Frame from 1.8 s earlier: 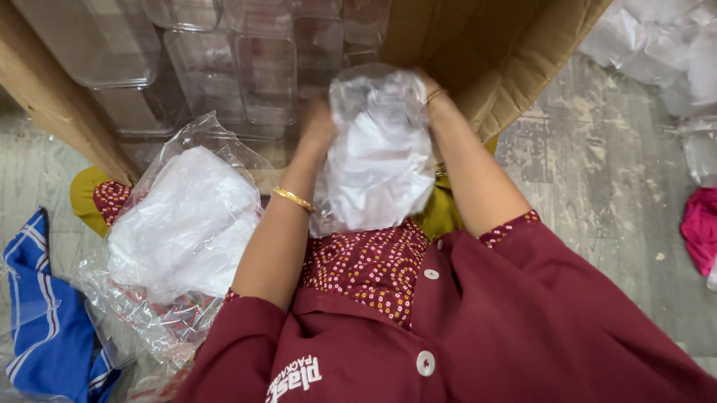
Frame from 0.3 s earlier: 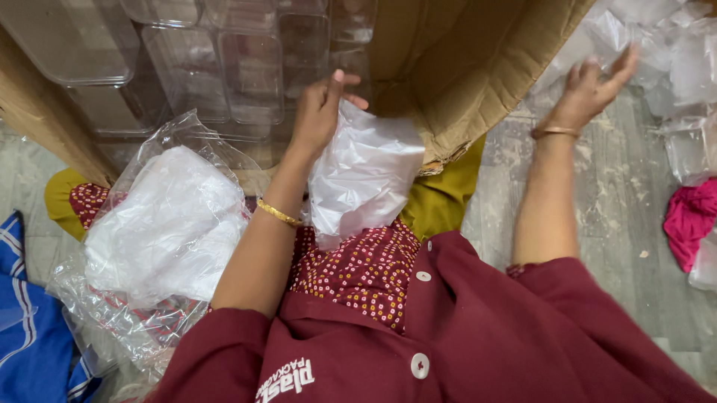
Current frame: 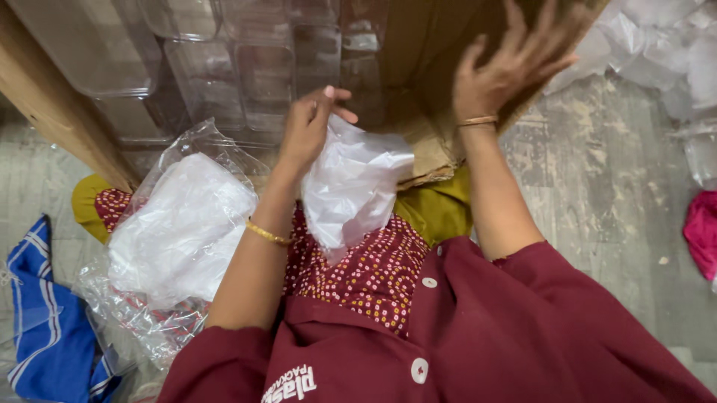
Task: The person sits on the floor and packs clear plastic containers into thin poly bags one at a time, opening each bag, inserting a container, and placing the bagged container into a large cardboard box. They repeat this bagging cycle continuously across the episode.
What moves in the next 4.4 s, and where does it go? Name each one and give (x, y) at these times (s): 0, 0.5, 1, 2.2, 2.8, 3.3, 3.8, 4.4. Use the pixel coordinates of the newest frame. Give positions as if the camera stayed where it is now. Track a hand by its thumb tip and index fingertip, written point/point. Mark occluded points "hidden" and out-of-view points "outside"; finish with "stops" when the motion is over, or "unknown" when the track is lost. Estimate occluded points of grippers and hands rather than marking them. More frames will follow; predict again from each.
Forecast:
bunch of thin poly bags: (350, 185) (223, 174) (227, 185) (244, 174) (253, 169) (329, 176) (345, 195) (392, 147)
thin clear poly bag: hidden hidden hidden hidden hidden hidden (368, 128) (487, 47)
large clear plastic container: hidden hidden hidden (223, 45) (229, 60) stops
left hand: (330, 88)/(347, 95) (117, 119)/(82, 81) (178, 122)/(72, 78) (193, 98)/(168, 32) (199, 81)/(210, 75) (319, 88)/(322, 71) (327, 83)/(333, 107) outside
right hand: (471, 39)/(505, 3) (365, 99)/(375, 69) (385, 119)/(385, 90) (396, 96)/(433, 64) (424, 88)/(430, 65) (344, 97)/(340, 73) (387, 77)/(380, 90) outside

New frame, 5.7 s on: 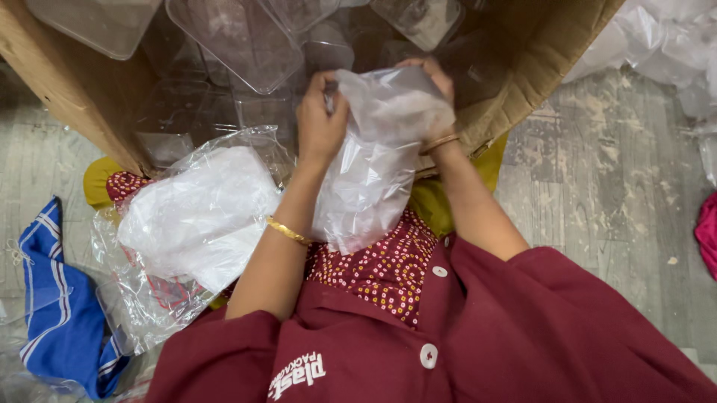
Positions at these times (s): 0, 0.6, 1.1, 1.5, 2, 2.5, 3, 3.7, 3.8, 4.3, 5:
bunch of thin poly bags: (361, 193) (355, 165) (380, 160) (380, 159) (380, 166) (374, 175) (385, 163) (379, 190) (380, 191) (398, 220) (417, 218)
small clear plastic container: (387, 103) (437, 172) (546, 134) hidden hidden hidden hidden hidden hidden hidden hidden
thin clear poly bag: (394, 106) (437, 172) (546, 134) hidden hidden hidden hidden hidden hidden hidden hidden
small clear plastic container: hidden hidden hidden hidden hidden hidden (477, 70) (412, 119) (413, 124) (458, 162) (389, 124)
thin clear poly bag: hidden hidden hidden hidden hidden (442, 149) (469, 130) (440, 168) (443, 164) (502, 159) (386, 124)
left hand: (339, 92)/(341, 73) (374, 65)/(380, 57) (370, 63)/(386, 59) (363, 59)/(396, 67) (388, 86)/(396, 86) (425, 86)/(407, 89) (448, 62)/(443, 65) (381, 98)/(399, 97) (381, 103)/(399, 106) (413, 149)/(417, 149) (445, 133)/(446, 115)
right hand: (402, 69)/(391, 70) (494, 98)/(459, 110) (585, 151)/(566, 150) (559, 73)/(552, 55) (427, 98)/(419, 97) (506, 108)/(503, 104) (511, 82)/(516, 78) (441, 93)/(438, 94) (439, 95)/(435, 97) (482, 150)/(484, 146) (468, 141)/(464, 88)

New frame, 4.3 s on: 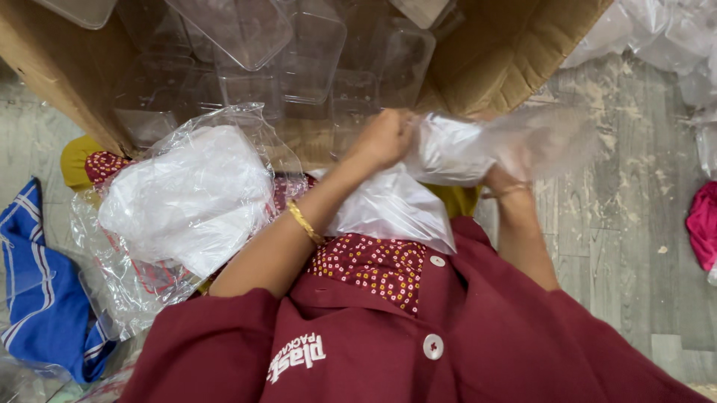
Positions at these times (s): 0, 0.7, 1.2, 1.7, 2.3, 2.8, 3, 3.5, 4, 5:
bunch of thin poly bags: (392, 207) (411, 205) (378, 164) (382, 162) (376, 163) (376, 163) (377, 162) (377, 167) (371, 153) (353, 176)
small clear plastic container: (454, 149) (384, 107) (567, 155) (647, 65) stops
thin clear poly bag: (499, 146) (381, 106) (567, 155) (647, 65) stops
small clear plastic container: (403, 65) (403, 65) (403, 65) (403, 65) (403, 65) (403, 65) (403, 65) (403, 65) (403, 65) (402, 89)
thin clear poly bag: hidden hidden hidden hidden hidden hidden hidden (402, 121) (428, 83) (449, 64)
left hand: (408, 134)/(412, 134) (442, 118)/(443, 100) (396, 68)/(397, 55) (378, 57)/(398, 52) (384, 88)/(391, 84) (379, 74)/(377, 105) (381, 71)/(382, 105) (371, 69)/(382, 91) (382, 56)/(383, 50) (355, 76)/(354, 77)
right hand: (479, 136)/(480, 132) (465, 125)/(462, 69) (561, 163)/(589, 176) (547, 58)/(568, 24) (423, 96)/(416, 85) (424, 88)/(411, 81) (402, 79)/(394, 76) (432, 76)/(428, 97) (441, 44)/(438, 25) (422, 72)/(421, 59)

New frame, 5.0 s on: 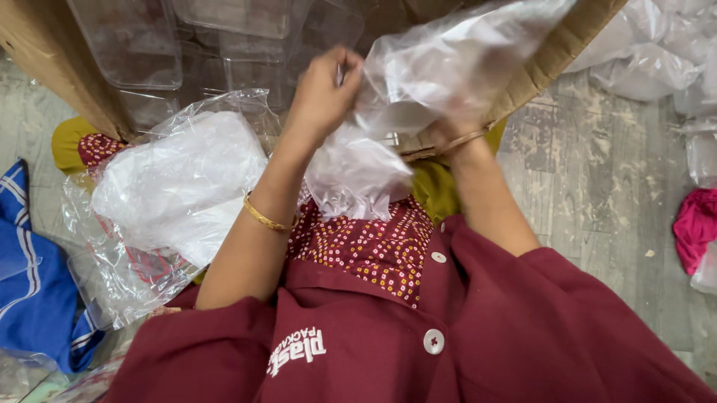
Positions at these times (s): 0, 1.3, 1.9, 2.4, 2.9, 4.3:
bunch of thin poly bags: (353, 170) (386, 155) (377, 163) (311, 104) (354, 121) (359, 188)
large clear plastic container: hidden hidden hidden hidden (386, 4) (327, 70)
thin clear poly bag: hidden hidden (395, 105) (362, 53) (396, 65) (324, 67)
left hand: (359, 69)/(358, 70) (381, 58)/(395, 47) (374, 55)/(387, 71) outside outside (405, 77)/(407, 54)
right hand: (425, 69)/(425, 55) (597, 72)/(608, 61) (418, 65)/(413, 71) unknown

